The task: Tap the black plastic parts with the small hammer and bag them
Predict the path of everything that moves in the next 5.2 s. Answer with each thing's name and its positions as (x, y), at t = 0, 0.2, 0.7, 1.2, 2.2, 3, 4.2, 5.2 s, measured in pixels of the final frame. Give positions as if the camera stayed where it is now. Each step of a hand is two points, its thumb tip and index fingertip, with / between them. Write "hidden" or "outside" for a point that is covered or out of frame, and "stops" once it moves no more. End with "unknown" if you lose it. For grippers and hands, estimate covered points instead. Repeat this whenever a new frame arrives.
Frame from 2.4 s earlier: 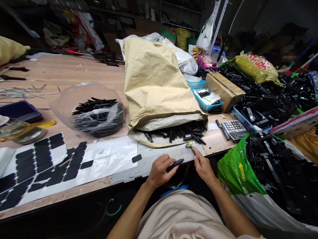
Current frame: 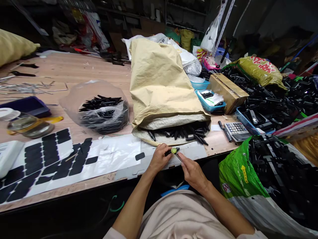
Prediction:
small hammer with yellow-green head: (176, 154) (179, 152) (189, 147) (193, 149) (192, 149) (192, 149) (184, 152) (199, 148)
black plastic part: (169, 151) (170, 151) (172, 151) (183, 178) hidden hidden hidden hidden
black plastic part: (152, 135) (152, 135) (152, 135) (152, 135) (152, 136) (178, 151) (175, 151) (181, 169)
left hand: (172, 153)/(174, 151) (173, 152)/(175, 150) (173, 153)/(174, 149) (180, 178)/(183, 174) (153, 133)/(149, 139) (179, 153)/(178, 149) (178, 152)/(179, 149) (181, 170)/(182, 166)
right hand: (183, 164)/(177, 152) (184, 162)/(179, 150) (193, 157)/(189, 146) (196, 158)/(193, 148) (195, 159)/(193, 148) (195, 159)/(193, 148) (190, 162)/(185, 150) (201, 157)/(199, 147)

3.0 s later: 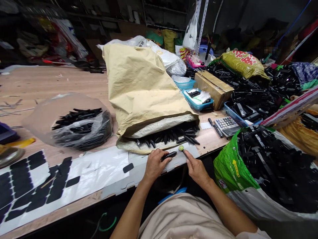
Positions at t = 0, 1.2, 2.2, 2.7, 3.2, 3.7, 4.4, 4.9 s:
small hammer with yellow-green head: (183, 151) (175, 156) (191, 148) stops
black plastic part: (169, 155) (166, 156) (172, 175) hidden hidden hidden hidden hidden
black plastic part: hidden hidden hidden hidden (174, 134) (173, 136) (170, 153) (170, 155)
left hand: (170, 157)/(169, 153) (170, 157)/(171, 153) (173, 176)/(174, 171) (177, 172)/(178, 167) (169, 138)/(175, 136) (169, 139)/(173, 136) (172, 154)/(172, 150) (170, 155)/(171, 152)
right hand: (188, 161)/(185, 150) (181, 165)/(175, 154) (193, 158)/(191, 148) stops

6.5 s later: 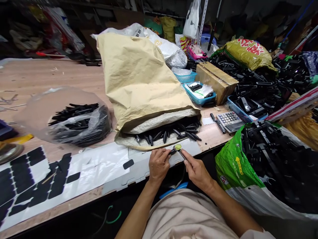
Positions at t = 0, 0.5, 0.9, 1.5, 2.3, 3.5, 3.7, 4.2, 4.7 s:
small hammer with yellow-green head: (180, 151) (177, 153) (178, 151) (187, 148) (181, 146) (189, 147) stops
black plastic part: (172, 151) (171, 153) (171, 152) (170, 149) (172, 149) (168, 149) (167, 154) (175, 180) hidden
left hand: (168, 154)/(171, 150) (166, 154)/(172, 151) (166, 153)/(172, 150) (167, 151)/(169, 147) (168, 151)/(171, 148) (165, 151)/(168, 148) (164, 153)/(168, 154) (173, 177)/(175, 178) (178, 176)/(177, 182)
right hand: (186, 162)/(181, 150) (184, 163)/(178, 151) (185, 161)/(180, 150) (192, 158)/(188, 148) (185, 156)/(181, 145) (194, 157)/(190, 146) stops

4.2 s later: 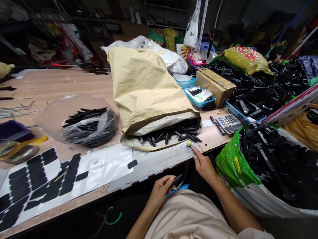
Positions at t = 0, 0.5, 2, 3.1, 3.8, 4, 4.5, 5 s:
small hammer with yellow-green head: (191, 147) (191, 147) (181, 151) (179, 152) (188, 149) stops
black plastic part: hidden hidden (170, 154) (171, 154) (176, 174) hidden hidden hidden
black plastic part: hidden hidden hidden hidden hidden hidden (166, 137) (169, 151)
left hand: (175, 176)/(177, 178) (179, 175)/(178, 181) (171, 156)/(170, 153) (174, 154)/(174, 150) (177, 174)/(178, 170) (179, 181)/(181, 175) (168, 140)/(165, 139) (169, 153)/(168, 151)
right hand: (195, 157)/(192, 146) (195, 157)/(192, 147) (187, 160)/(183, 150) (186, 161)/(181, 151) (193, 159)/(189, 149) stops

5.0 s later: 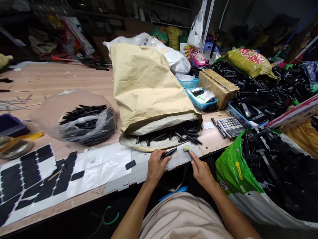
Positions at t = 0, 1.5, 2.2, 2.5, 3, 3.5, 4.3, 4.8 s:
small hammer with yellow-green head: (189, 152) (175, 152) (189, 151) stops
left hand: (169, 155)/(167, 153) (169, 158)/(168, 155) (169, 156)/(169, 154) (164, 152)/(166, 158) (164, 158)/(171, 160) (167, 161)/(172, 161) (169, 157)/(168, 156) (170, 159)/(169, 158)
right hand: (193, 163)/(189, 151) (182, 163)/(176, 151) (193, 161)/(190, 150) stops

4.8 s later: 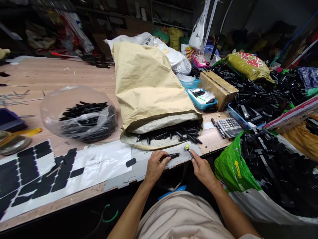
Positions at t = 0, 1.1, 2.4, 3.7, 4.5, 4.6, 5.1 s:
small hammer with yellow-green head: (189, 151) (192, 153) (193, 152) (180, 151) (191, 150) stops
black plastic part: (172, 156) (166, 144) (162, 140) stops
black plastic part: hidden hidden (175, 146) (171, 153) (173, 160) (177, 173) hidden
left hand: (170, 157)/(170, 156) (165, 146)/(166, 143) (174, 148)/(175, 145) (174, 154)/(173, 152) (175, 162)/(175, 160) (177, 175)/(178, 171) (181, 164)/(183, 161)
right hand: (194, 161)/(190, 150) (197, 162)/(193, 152) (197, 161)/(193, 151) (186, 162)/(181, 150) (194, 159)/(191, 149) stops

